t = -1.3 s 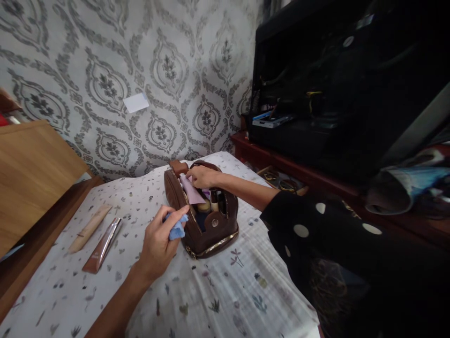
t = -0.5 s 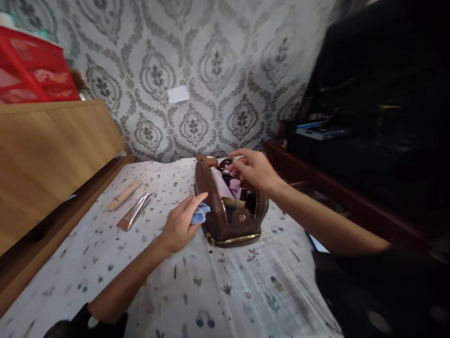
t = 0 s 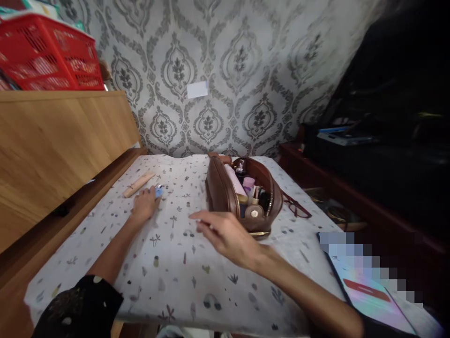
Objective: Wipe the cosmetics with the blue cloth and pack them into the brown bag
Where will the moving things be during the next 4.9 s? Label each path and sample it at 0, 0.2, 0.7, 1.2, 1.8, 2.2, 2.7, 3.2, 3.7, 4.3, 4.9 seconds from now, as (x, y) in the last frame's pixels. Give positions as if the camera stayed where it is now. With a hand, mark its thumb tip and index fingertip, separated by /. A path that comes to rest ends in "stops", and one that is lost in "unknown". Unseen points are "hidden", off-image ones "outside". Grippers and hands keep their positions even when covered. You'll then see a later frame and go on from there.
blue cloth: (158, 192) (159, 194) (177, 221) (165, 218) (154, 213) (186, 235) (183, 219) (188, 225) (178, 224) (181, 231) (229, 198)
shiny rose-gold tube: (152, 192) (157, 196) (178, 231) (179, 226) (173, 226) (190, 232) (185, 226) (183, 227) (182, 229) (185, 223) (233, 169)
left hand: (158, 196)/(154, 189) (158, 199)/(159, 193) (184, 222)/(187, 215) (172, 217)/(169, 221) (160, 208)/(160, 214) (188, 239)/(189, 220) (187, 218)/(182, 216) (192, 234)/(192, 214) (179, 230)/(180, 223) (179, 224)/(186, 218) (227, 180)/(244, 179)
right hand: (198, 224)/(187, 220) (182, 228)/(175, 216) (186, 225)/(183, 216) (182, 227)/(185, 217) (184, 230)/(185, 217) (183, 224)/(192, 225) (185, 223)/(188, 221) (187, 221)/(192, 224) (186, 231)/(181, 221) (186, 226)/(192, 226) (248, 207)/(249, 205)

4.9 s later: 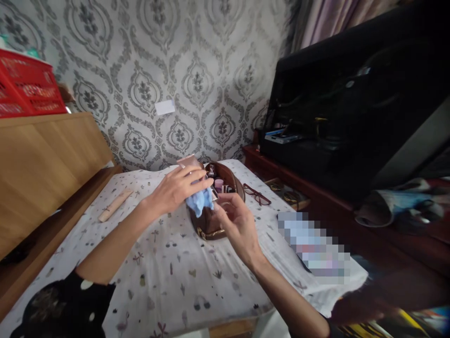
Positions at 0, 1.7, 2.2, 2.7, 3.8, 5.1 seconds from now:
blue cloth: (200, 200) (213, 181) (213, 178) (211, 181) (210, 178) (139, 191)
shiny rose-gold tube: (196, 175) hidden hidden hidden hidden (211, 182)
lilac tube with pink cap: (219, 185) hidden (224, 170) (225, 166) (225, 178) (219, 181)
left hand: (196, 184)/(210, 182) (206, 183)/(219, 181) (205, 182)/(217, 174) (202, 182)/(215, 179) (206, 182)/(213, 178) (139, 195)/(139, 193)

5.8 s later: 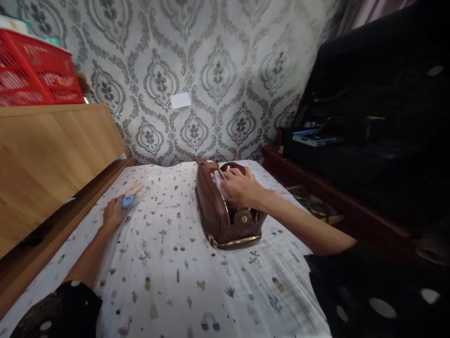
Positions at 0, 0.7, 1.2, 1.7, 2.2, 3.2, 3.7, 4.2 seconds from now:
blue cloth: (127, 201) (129, 202) (128, 200) (131, 200) (154, 234) (130, 223) (141, 227) (153, 231)
shiny rose-gold tube: (223, 177) (227, 180) (235, 189) stops
beige cosmetic tube: (131, 192) (132, 193) (132, 192) (137, 196) (166, 240) (156, 244) (172, 225) (180, 230)
left hand: (125, 205)/(124, 196) (128, 204)/(124, 196) (123, 206)/(122, 197) (131, 205)/(127, 200) (155, 241)/(160, 228) (141, 222)/(140, 228) unknown
right hand: (229, 193)/(222, 186) (228, 192)/(229, 193) (240, 185)/(233, 182) (232, 201)/(226, 196) (181, 239)/(177, 226) (177, 247)/(175, 243) (171, 248)/(176, 246) (174, 245)/(180, 225)

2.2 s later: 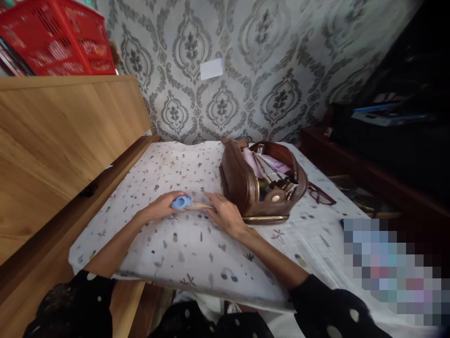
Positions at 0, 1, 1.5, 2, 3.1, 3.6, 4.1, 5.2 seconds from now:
blue cloth: (181, 202) (161, 189) (171, 193) (182, 197) (172, 200) (211, 208) (170, 211) (208, 223)
beige cosmetic tube: (195, 206) (188, 206) (202, 191) (203, 196) (191, 207) (179, 207) (189, 207) (184, 205)
left hand: (182, 207)/(187, 197) (170, 190)/(169, 196) unknown
right hand: (206, 209)/(203, 198) (203, 214)/(200, 211) (199, 214)/(201, 214) (202, 211)/(206, 196) (206, 206)/(209, 208) (204, 215)/(206, 205) (204, 215)/(200, 201) (205, 206)/(207, 208)

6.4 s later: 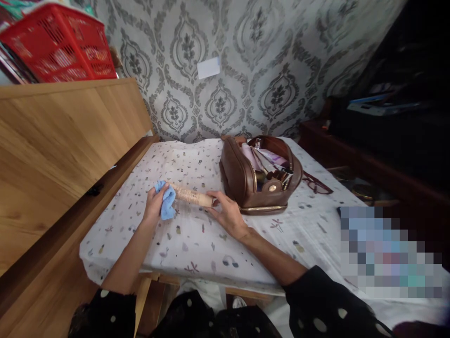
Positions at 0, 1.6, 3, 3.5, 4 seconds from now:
blue cloth: (167, 200) (167, 195) (189, 227) (198, 228) hidden
beige cosmetic tube: (191, 196) (188, 195) (218, 197) (235, 198) (241, 202)
left hand: (171, 183)/(166, 189) (161, 175)/(169, 186) (184, 204)/(189, 223) (194, 193)/(205, 216) unknown
right hand: (206, 207)/(206, 196) (206, 202)/(203, 208) (227, 205)/(214, 200) (236, 215)/(225, 208) (238, 211)/(227, 210)

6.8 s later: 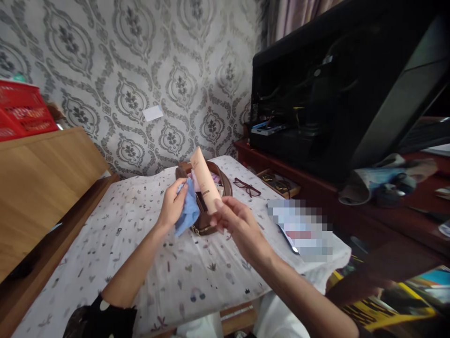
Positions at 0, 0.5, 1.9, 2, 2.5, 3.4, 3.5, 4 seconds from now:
blue cloth: (187, 209) (171, 213) (174, 199) (174, 199) (152, 211) (136, 217) stops
beige cosmetic tube: (206, 181) (200, 178) (195, 183) (195, 183) (195, 186) (199, 187) stops
left hand: (191, 184)/(193, 184) (178, 192)/(183, 191) (179, 184)/(192, 180) (180, 183)/(192, 180) (160, 193)/(164, 192) (195, 173)/(192, 179) stops
right hand: (214, 200)/(212, 208) (203, 182)/(207, 190) (203, 193)/(204, 195) (205, 192)/(205, 194) (217, 182)/(215, 183) (206, 204)/(203, 194) (206, 204)/(203, 196) (203, 200)/(202, 193)

